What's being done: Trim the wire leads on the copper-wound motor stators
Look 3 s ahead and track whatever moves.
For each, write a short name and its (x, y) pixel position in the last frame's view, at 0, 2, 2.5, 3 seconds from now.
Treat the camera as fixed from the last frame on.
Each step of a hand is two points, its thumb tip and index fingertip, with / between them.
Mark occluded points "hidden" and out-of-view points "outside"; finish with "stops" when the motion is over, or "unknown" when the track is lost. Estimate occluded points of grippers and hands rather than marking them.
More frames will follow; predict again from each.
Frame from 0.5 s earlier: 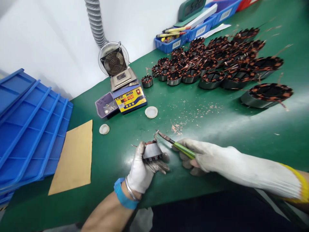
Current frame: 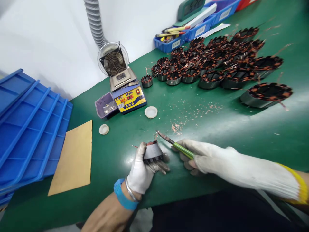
left hand: (144, 140)/(161, 151) (168, 161)/(152, 143) (165, 159)/(149, 141) unknown

